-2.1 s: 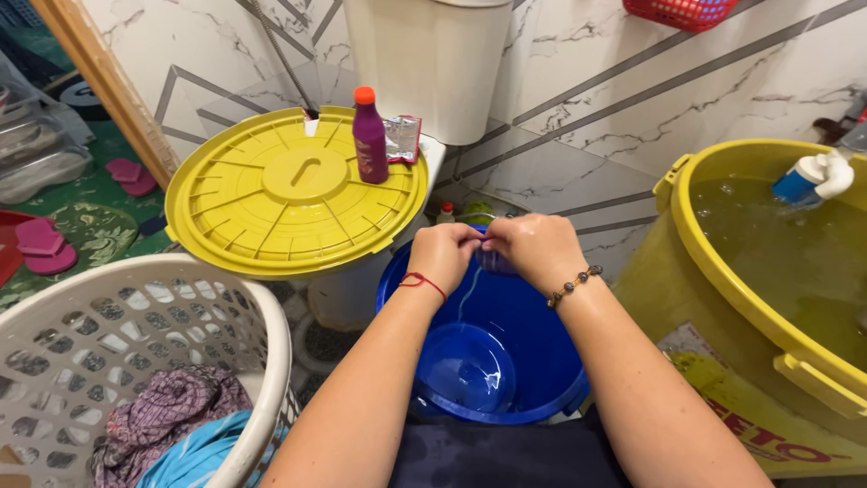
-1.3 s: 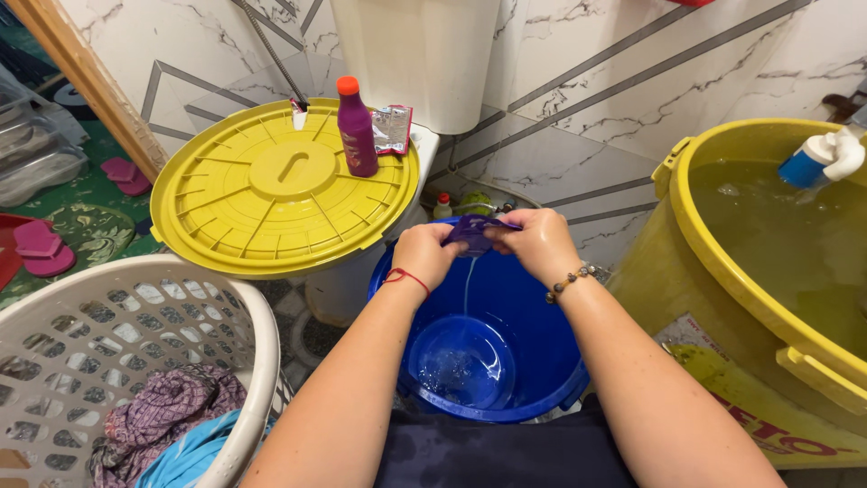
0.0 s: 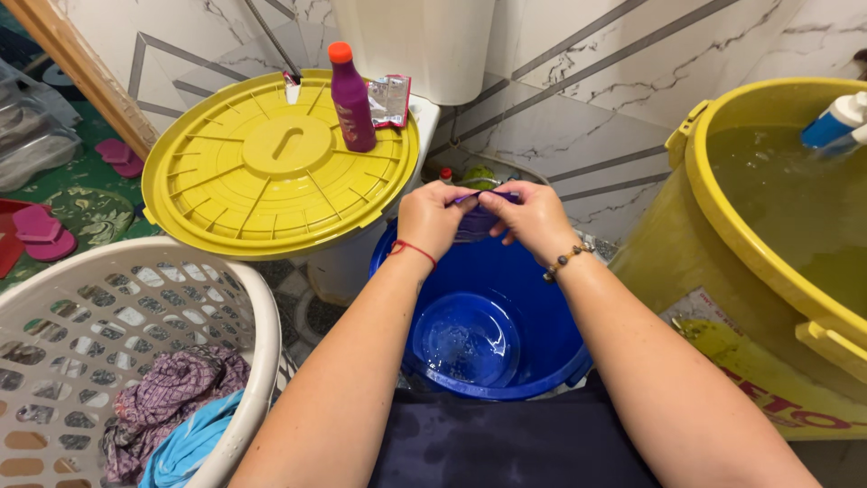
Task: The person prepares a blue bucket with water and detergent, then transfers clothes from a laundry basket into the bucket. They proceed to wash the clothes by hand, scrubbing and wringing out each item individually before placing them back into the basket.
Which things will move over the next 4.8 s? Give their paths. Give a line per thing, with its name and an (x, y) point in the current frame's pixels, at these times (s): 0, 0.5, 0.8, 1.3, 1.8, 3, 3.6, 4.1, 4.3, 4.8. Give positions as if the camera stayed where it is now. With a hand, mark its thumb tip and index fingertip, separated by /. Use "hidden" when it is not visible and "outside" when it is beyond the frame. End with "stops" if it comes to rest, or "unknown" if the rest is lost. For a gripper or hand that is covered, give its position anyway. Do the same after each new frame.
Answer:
purple detergent sachet: (477, 214) (477, 198) (473, 201) (482, 192) (480, 214) (473, 239) (471, 227) (484, 179) (458, 137) (387, 102)
left hand: (474, 202)/(470, 193) (464, 183)/(463, 186) (467, 187)/(465, 188) (465, 226)/(459, 217) (449, 220)/(455, 220) (456, 245)/(461, 237) (451, 243)/(453, 234) (411, 205)/(389, 173) (350, 198)/(329, 170) (360, 201)/(345, 178)
right hand: (486, 199)/(487, 200) (471, 224)/(479, 220) (471, 232)/(477, 226) (476, 218)/(475, 212) (473, 215)/(478, 191) (477, 246)/(491, 237) (477, 239)/(483, 229) (499, 184)/(497, 183) (470, 156)/(471, 158) (442, 138)/(448, 135)

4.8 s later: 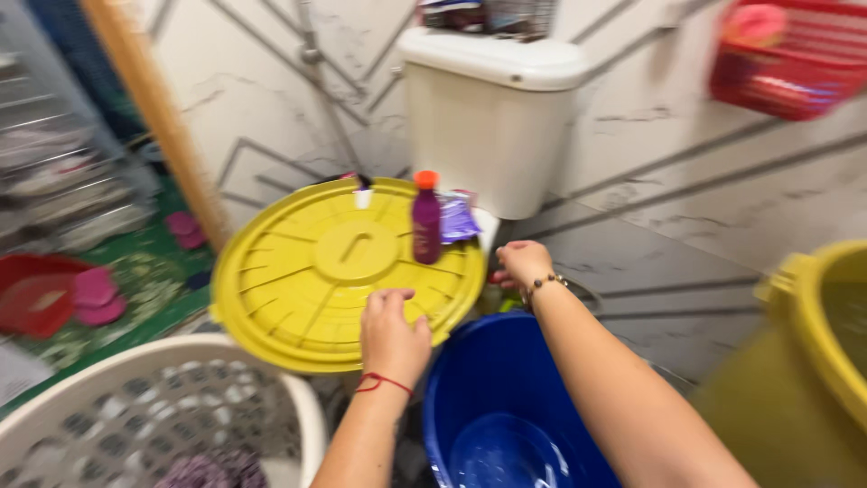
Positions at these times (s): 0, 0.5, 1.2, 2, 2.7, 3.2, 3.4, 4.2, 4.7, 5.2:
beige plastic water dipper: hidden outside outside outside outside outside outside (651, 390) (669, 314) outside
left hand: (422, 318)/(410, 294) (500, 357)/(491, 329) (539, 377)/(532, 343) (521, 375)/(513, 346) (512, 383)/(505, 360) (509, 388)/(503, 367) (532, 390)/(519, 377) (519, 416)/(517, 406) (543, 384)/(532, 362) (519, 369)/(518, 353)
right hand: (500, 250)/(505, 248) outside outside outside outside outside outside (670, 470)/(701, 464) (723, 431)/(735, 427) outside

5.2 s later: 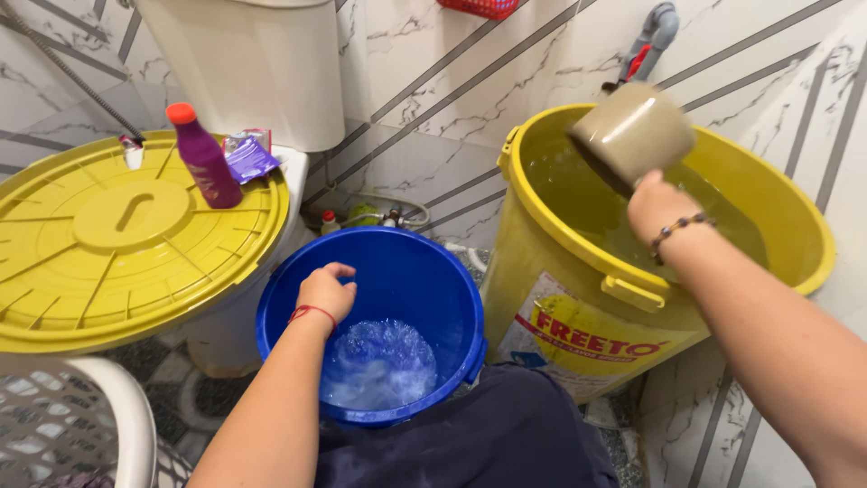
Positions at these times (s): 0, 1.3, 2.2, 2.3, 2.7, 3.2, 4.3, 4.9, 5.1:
beige plastic water dipper: (633, 136) (552, 120) (425, 235) (418, 227) (428, 159) (575, 171) (598, 123) (427, 228) (435, 239)
left hand: (355, 282)/(353, 270) (355, 294)/(355, 286) (361, 317)/(350, 293) (364, 310)/(353, 288) (364, 298)/(364, 277) (358, 302)/(355, 289) (360, 298)/(356, 286) (365, 316)/(359, 306) (361, 320)/(356, 309)
right hand: (649, 186)/(655, 189) (640, 107)/(635, 115) (462, 306)/(479, 291) (462, 305)/(475, 291) (504, 254)/(500, 242) (616, 215)/(621, 209) (666, 122)/(672, 129) (467, 274)/(480, 283) (467, 293)/(484, 284)

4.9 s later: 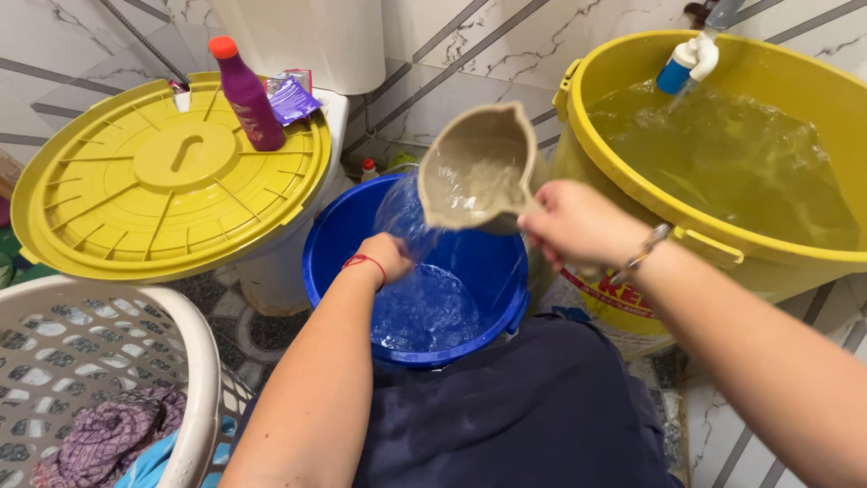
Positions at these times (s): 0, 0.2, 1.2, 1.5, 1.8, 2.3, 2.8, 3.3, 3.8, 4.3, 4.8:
beige plastic water dipper: (481, 171) (488, 184) (661, 107) (634, 158) (640, 146) (650, 58) (464, 188) (458, 175) (626, 52) (648, 163) (662, 114)
left hand: (409, 265)/(404, 256) (405, 269)/(401, 258) (401, 255)/(396, 241) (403, 255)/(397, 242) (402, 254)/(397, 242) (403, 251)/(398, 240) (398, 268)/(399, 258) (400, 260)/(394, 249) (393, 258)/(387, 245) (391, 261)/(386, 250) (398, 259)/(392, 250)
right hand: (522, 220)/(535, 230) (520, 241)/(539, 233) (691, 159)/(700, 156) (654, 208)/(654, 216) (683, 170)/(680, 182) (764, 33)/(755, 45) (508, 246)/(516, 256) (509, 259)/(524, 247) (616, 152)/(648, 133) (664, 208)/(665, 218) (721, 127)/(724, 134)

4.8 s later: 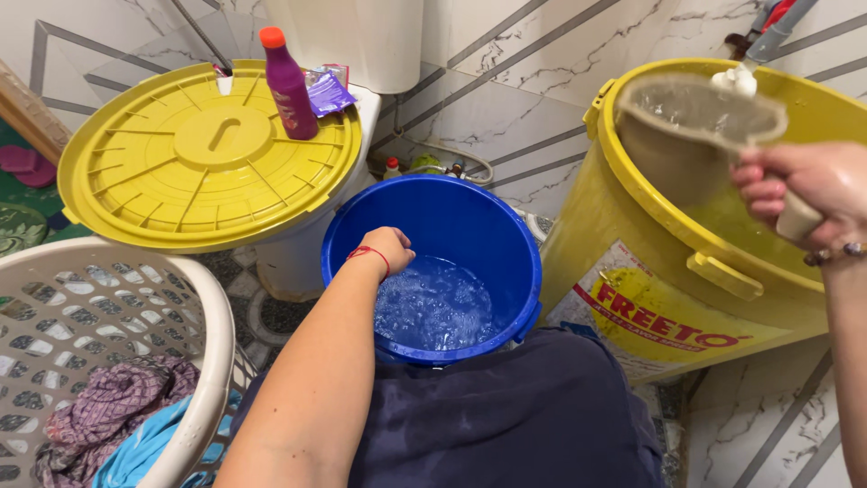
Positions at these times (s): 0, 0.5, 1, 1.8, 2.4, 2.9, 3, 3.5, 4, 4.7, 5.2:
beige plastic water dipper: (691, 136) (600, 115) (477, 215) (709, 76) (713, 172) (713, 172) (713, 172) (713, 172) (713, 172) (713, 172) hidden
left hand: (413, 257)/(408, 248) (414, 262)/(409, 255) (412, 269)/(404, 261) (407, 263)/(405, 254) (325, 349)/(315, 349) (314, 345)/(306, 333) (347, 433)/(330, 413) outside outside (312, 337)/(298, 354) (104, 375)/(89, 382)
right hand: (750, 153)/(753, 161) (675, 159)/(667, 179) (509, 277)/(527, 273) (672, 183)/(711, 179) (589, 331)/(594, 338) (597, 466)/(615, 424) (605, 468)/(642, 444) (622, 466)/(646, 435) outside (550, 313)/(555, 314) (339, 346)/(313, 325)

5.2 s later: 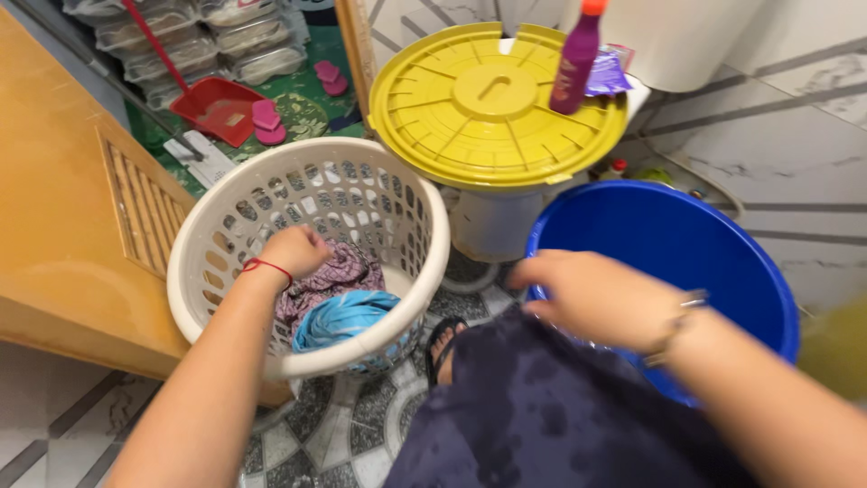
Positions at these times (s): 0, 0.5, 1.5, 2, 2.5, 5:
light blue striped garment: (344, 320) (384, 316) (346, 51) (683, 231) (633, 302) (633, 302)
purple patterned garment: (332, 275) (332, 275) (332, 275) (332, 275) (332, 275) (817, 72)
left hand: (329, 251)/(318, 251) (358, 354)/(381, 293) (260, 49)/(251, 29) (673, 203)/(678, 189) (492, 223)/(490, 236) outside
right hand: (531, 313)/(512, 284) (460, 309)/(429, 288) (505, 178)/(499, 98) (718, 210)/(715, 224) (651, 222)/(642, 206) outside/(850, 40)

